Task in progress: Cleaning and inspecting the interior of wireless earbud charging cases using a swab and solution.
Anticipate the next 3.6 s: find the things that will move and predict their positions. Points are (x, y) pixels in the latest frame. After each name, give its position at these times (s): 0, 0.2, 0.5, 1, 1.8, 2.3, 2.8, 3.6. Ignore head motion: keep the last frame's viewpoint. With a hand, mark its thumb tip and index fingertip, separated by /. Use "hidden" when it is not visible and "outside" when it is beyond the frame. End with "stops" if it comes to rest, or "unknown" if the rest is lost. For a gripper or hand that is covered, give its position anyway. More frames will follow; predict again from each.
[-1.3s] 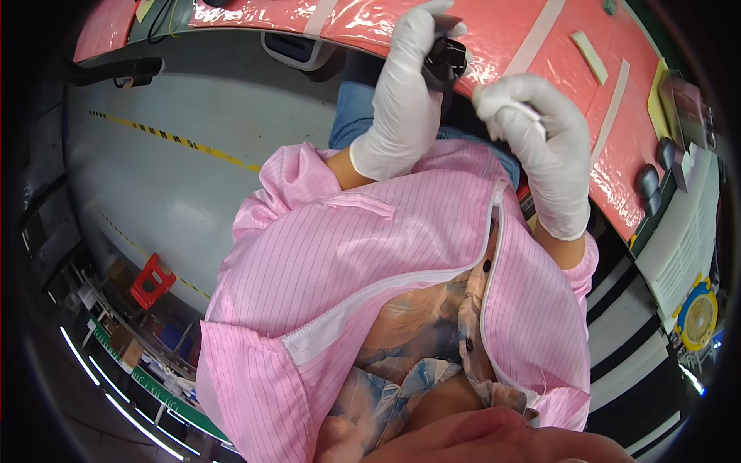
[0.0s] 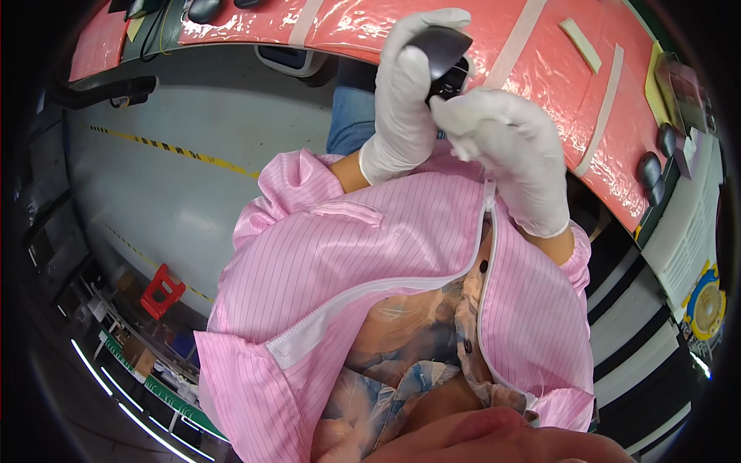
dark gray earbud charging case: (441, 63) (441, 69) (438, 70) (446, 86) (459, 96) (463, 100) (465, 96) (484, 97)
white cleaning cloth: (456, 120) (472, 80) (544, 110) (465, 102) (535, 56) stops
left hand: (400, 41)/(451, 28) (380, 22)/(462, 41) (377, 8)/(473, 26) (416, 24)/(475, 51) (450, 49)/(498, 76) (463, 77)/(506, 85) (446, 44)/(508, 79) (507, 139)/(517, 44)
right hand: (478, 124)/(455, 101) (494, 102)/(480, 77) (533, 129)/(525, 103) (486, 119)/(470, 102) (550, 83)/(544, 47) (486, 143)/(488, 71) (481, 139)/(499, 66) (524, 130)/(570, 79)

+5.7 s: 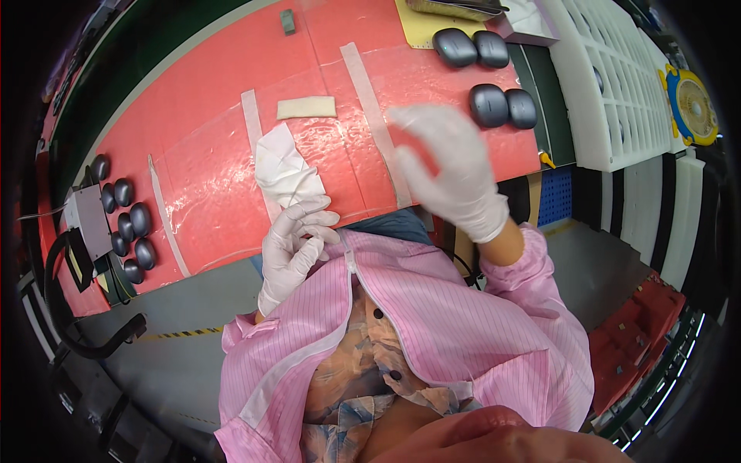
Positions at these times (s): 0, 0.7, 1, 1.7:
dark gray earbud charging case: (101, 167) (101, 167) (108, 160) (265, 218)
left hand: (318, 239)/(317, 198) (105, 174)/(97, 176) (109, 152)/(104, 161) (290, 239)/(266, 202)
right hand: (413, 144)/(402, 110) (352, 173)/(336, 168) (346, 176)/(333, 174) (264, 200)/(247, 187)

